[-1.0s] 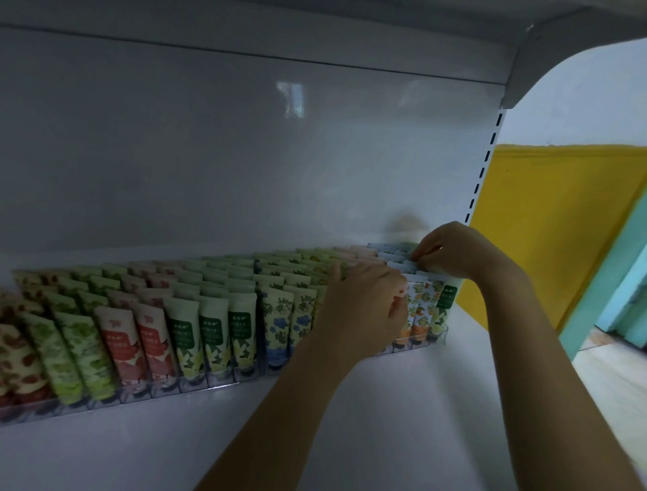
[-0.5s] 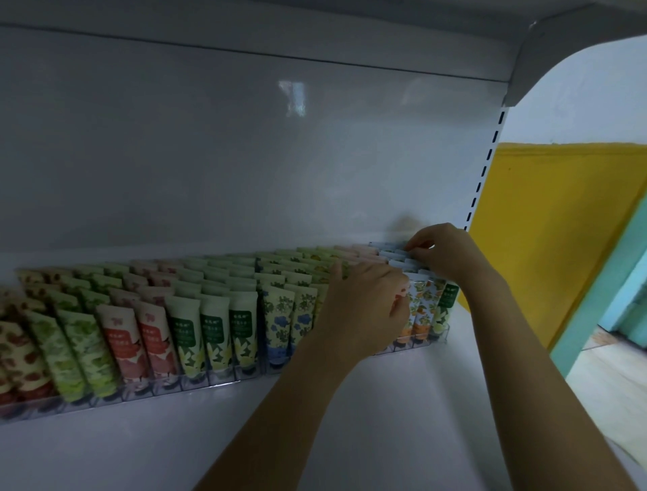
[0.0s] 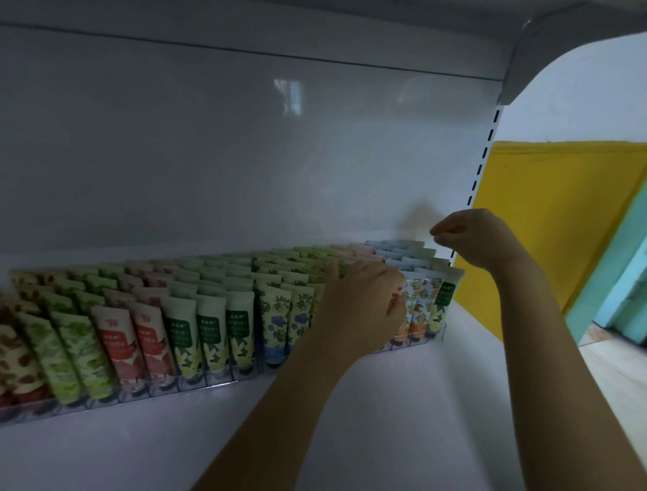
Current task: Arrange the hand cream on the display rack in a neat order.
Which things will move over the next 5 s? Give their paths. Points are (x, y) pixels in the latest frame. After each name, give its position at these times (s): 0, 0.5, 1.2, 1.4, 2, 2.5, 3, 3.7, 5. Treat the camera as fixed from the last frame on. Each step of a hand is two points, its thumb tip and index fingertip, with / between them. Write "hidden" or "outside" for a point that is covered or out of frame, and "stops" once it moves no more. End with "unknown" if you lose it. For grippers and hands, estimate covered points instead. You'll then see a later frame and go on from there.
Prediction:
left hand: (398, 286)/(401, 275) (400, 287)/(403, 274) (399, 287)/(403, 277) (399, 287)/(404, 275) (399, 287)/(404, 276) (400, 288)/(405, 276) (399, 286)/(404, 271) (246, 338)/(261, 322) (221, 421)/(229, 389)
right hand: (437, 232)/(430, 230) (439, 244)/(424, 241) (453, 269)/(440, 270) (456, 272)/(443, 272) (452, 248)/(439, 248) (450, 255)/(434, 258) (443, 240)/(424, 241) (386, 324)/(375, 319) (381, 366)/(406, 329)

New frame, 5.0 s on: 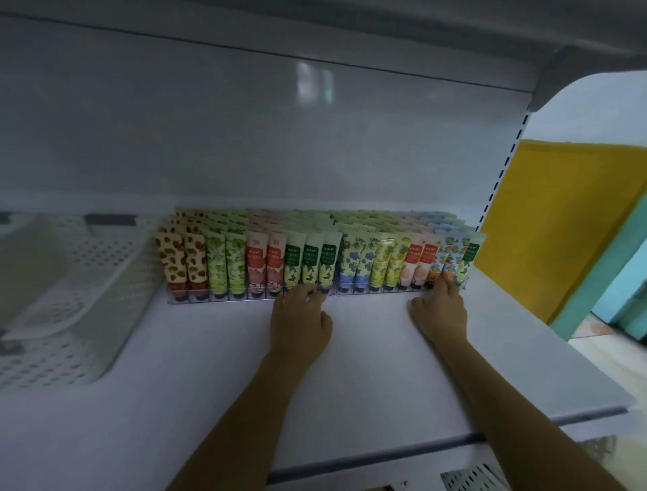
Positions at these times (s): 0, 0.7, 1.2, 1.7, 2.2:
left hand: (316, 315)/(317, 299) (318, 319)/(318, 312) (319, 320)/(318, 313) (321, 309)/(323, 291) (254, 322)/(256, 301)
right hand: (419, 299)/(438, 276) (418, 298)/(437, 274) (420, 300)/(437, 277) (414, 301)/(413, 289) (363, 300)/(351, 295)

